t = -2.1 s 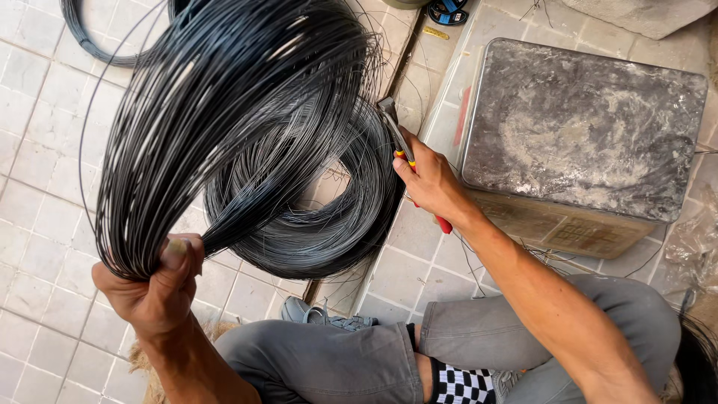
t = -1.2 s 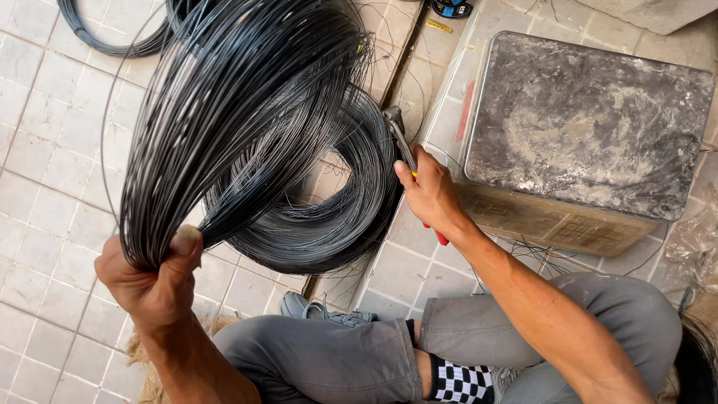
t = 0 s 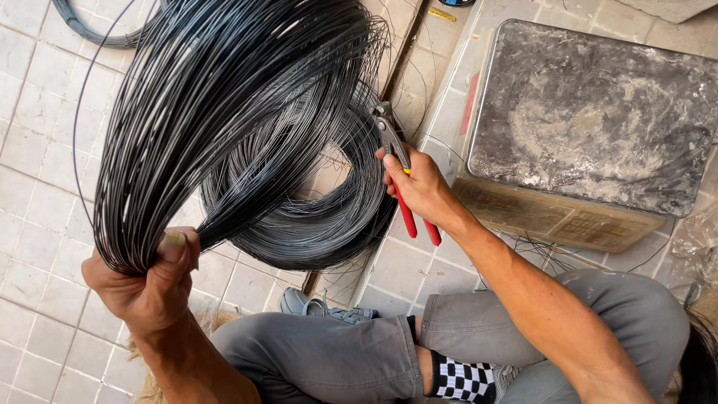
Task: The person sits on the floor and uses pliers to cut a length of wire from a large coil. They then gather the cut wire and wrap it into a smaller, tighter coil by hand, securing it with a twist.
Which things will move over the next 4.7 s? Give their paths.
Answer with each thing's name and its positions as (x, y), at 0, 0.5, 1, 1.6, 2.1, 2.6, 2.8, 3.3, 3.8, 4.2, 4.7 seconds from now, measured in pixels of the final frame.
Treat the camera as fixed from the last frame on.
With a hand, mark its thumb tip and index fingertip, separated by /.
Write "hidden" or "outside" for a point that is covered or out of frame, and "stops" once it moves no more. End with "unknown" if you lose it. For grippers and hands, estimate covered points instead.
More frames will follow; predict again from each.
medium coil of black wire: (230, 110) (172, 107) (172, 113) (298, 127) (353, 180) (454, 189) (534, 163) (561, 129) (609, 127) stops
red-handled pliers: (402, 171) (409, 189) (408, 216) stops
left hand: (181, 237)/(164, 281) (157, 244)/(156, 266) (168, 269)/(138, 270) (200, 240)/(199, 264) (245, 224)/(233, 259) (362, 159)/(347, 197) (448, 119)/(432, 156) (482, 71)/(461, 72) (450, 98)/(412, 121) (398, 176)/(390, 153) (404, 149)/(397, 147)
right hand: (390, 163)/(379, 165) (393, 188)/(406, 190) (422, 143)/(416, 113) (438, 111)/(374, 70) (483, 157)/(454, 147) (545, 146)/(552, 122) (636, 136)/(635, 141) (639, 125)/(656, 134) (694, 121)/outside (501, 260)/(511, 247) (420, 232)/(412, 199)

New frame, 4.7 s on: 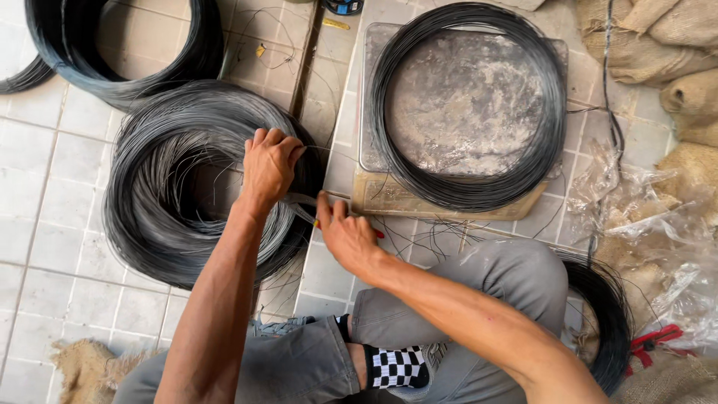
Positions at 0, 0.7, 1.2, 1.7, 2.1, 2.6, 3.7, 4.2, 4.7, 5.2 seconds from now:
red-handled pliers: (325, 219) (345, 250) (343, 240) (335, 239) stops
thin bunch of wire loops: hidden hidden hidden hidden hidden (198, 185) (166, 186) (153, 195) (147, 190) (147, 191)
left hand: (308, 155)/(302, 154) (249, 216)/(240, 220) (262, 278)/(251, 265) (144, 209)/(110, 213) (139, 215)/(118, 217) (112, 219)/(105, 204) (59, 205)/(55, 191) (70, 186)/(52, 180) (27, 202)/(61, 220) (12, 228)/(45, 243)
right hand: (338, 232)/(325, 201) (352, 267)/(362, 247) (338, 260)/(355, 241) (276, 172)/(283, 165) (254, 146)/(256, 137) (241, 134)/(242, 121) (203, 111)/(212, 113) (185, 134)/(183, 128) (211, 165)/(218, 111) (241, 197)/(284, 149)

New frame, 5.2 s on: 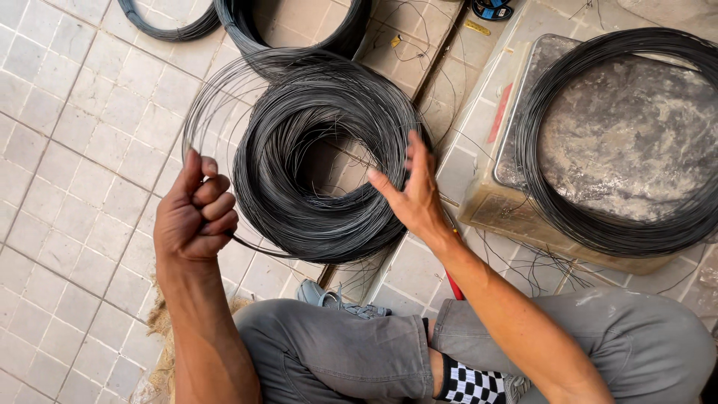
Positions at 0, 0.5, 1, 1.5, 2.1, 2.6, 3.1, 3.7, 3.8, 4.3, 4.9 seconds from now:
thin bunch of wire loops: (297, 151) (297, 156) (327, 151) (315, 131) (342, 135) (211, 119) (329, 163) (221, 138) (278, 121) (347, 114) (320, 137)
left hand: (192, 159)/(213, 178) (168, 147)/(218, 170) (319, 180)/(283, 156) (320, 182)/(331, 213) (359, 198)/(348, 224) (172, 210)/(217, 265) (345, 225)/(333, 241) (369, 255)/(359, 256) (373, 250)/(357, 250) (296, 273)/(232, 226) (171, 173)/(222, 169)
right hand: (372, 177)/(415, 139) (388, 174)/(396, 156) (386, 169)/(380, 141) (397, 155)/(411, 129) (382, 176)/(371, 149) (380, 171)/(394, 139) (411, 157)/(358, 148) (365, 206)/(333, 166) (395, 188)/(369, 145) (477, 121)/(455, 99) (449, 144)/(424, 127)

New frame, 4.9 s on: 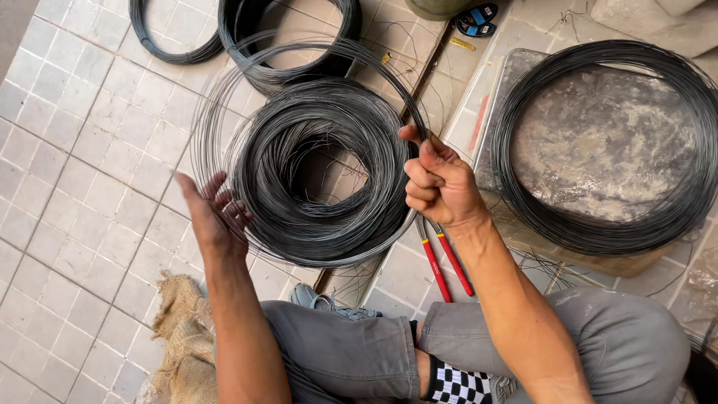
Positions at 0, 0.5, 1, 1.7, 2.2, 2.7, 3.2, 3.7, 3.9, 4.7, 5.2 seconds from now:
medium coil of black wire: (606, 148) (606, 148) (606, 148) (606, 148) (606, 148) (606, 148) (606, 148) (606, 148) (606, 148) (582, 150) (518, 164)
thin bunch of wire loops: (311, 148) (305, 160) (300, 167) (309, 172) (318, 177) (302, 171) (303, 173) hidden hidden hidden hidden
left hand: (177, 182)/(225, 179) (235, 172)/(234, 184) (233, 174)/(213, 182) (246, 180)/(223, 180) (254, 190)/(232, 181) (252, 186)/(215, 184) (239, 174)/(236, 191) (266, 177)/(232, 178) (283, 159)/(250, 148) (506, 123)/(482, 118) (448, 121)/(419, 128)
right hand: (427, 152)/(403, 137) (402, 153)/(389, 143) (384, 173)/(388, 163) (377, 184)/(394, 147) (379, 176)/(387, 161) (364, 175)/(366, 165) (371, 170)/(378, 149) (429, 151)/(427, 119) (586, 96)/(598, 62) (677, 152)/(702, 156) (611, 174)/(627, 174)

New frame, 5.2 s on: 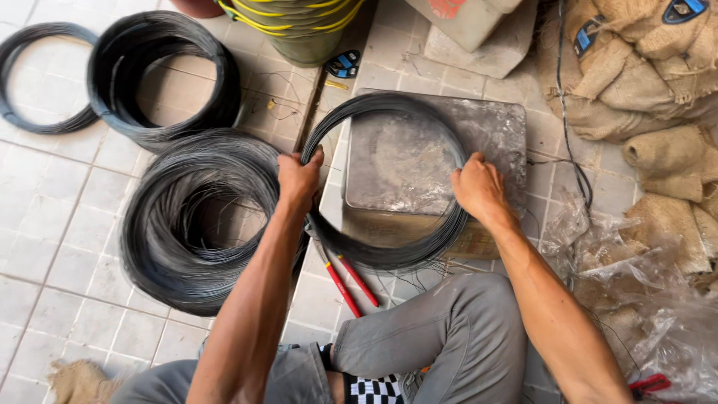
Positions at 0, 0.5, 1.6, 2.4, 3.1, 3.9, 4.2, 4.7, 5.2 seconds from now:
medium coil of black wire: (385, 182) (256, 205) (183, 276) (172, 237) (181, 226) (152, 220) (170, 216) (190, 215) (194, 224)
left hand: (322, 154)/(302, 163) (206, 202)/(180, 220) (166, 242)/(206, 257) (177, 263)/(179, 332) (187, 240)/(198, 305) (154, 223)/(165, 286) (176, 224)/(180, 288) (190, 239)/(203, 300) (212, 247)/(231, 300)
right hand: (459, 177)/(473, 175) (315, 207)/(331, 124) (231, 346)/(259, 352) (200, 207)/(195, 197) (244, 268)/(237, 261) (296, 202)/(284, 222) (294, 234)/(258, 243) (197, 257)/(179, 260) (189, 258)/(198, 248)

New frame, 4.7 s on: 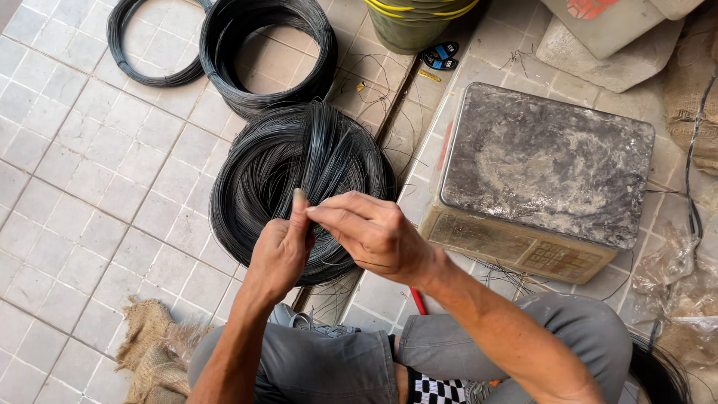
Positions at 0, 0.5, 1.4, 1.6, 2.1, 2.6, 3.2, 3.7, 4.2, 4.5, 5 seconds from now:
medium coil of black wire: (316, 182) (311, 191) (300, 184) (297, 182) (310, 188) (297, 199) (308, 192) (290, 197) (302, 192) (301, 192) (297, 199)
short piece of tie wire: hidden hidden hidden hidden (325, 206) (293, 194) (351, 189) (299, 221) (311, 237) (304, 243) (301, 227)
left hand: (306, 205)/(305, 266) (319, 216)/(323, 271) (275, 206)/(297, 258) (271, 206)/(293, 260) (295, 214)/(288, 274) (296, 228)/(289, 273) (283, 219)/(290, 262) (308, 244)/(306, 246) (295, 226)/(292, 253) (290, 226)/(293, 253) (326, 253)/(305, 227)
right hand: (323, 224)/(309, 223) (310, 223)/(316, 215) (436, 249)/(433, 246) (441, 259)/(443, 267) (344, 215)/(361, 194) (303, 167)/(299, 141) (302, 256)/(312, 273) (293, 216)/(304, 190) (329, 239)/(336, 241) (298, 277)/(298, 271) (297, 227)/(300, 197)

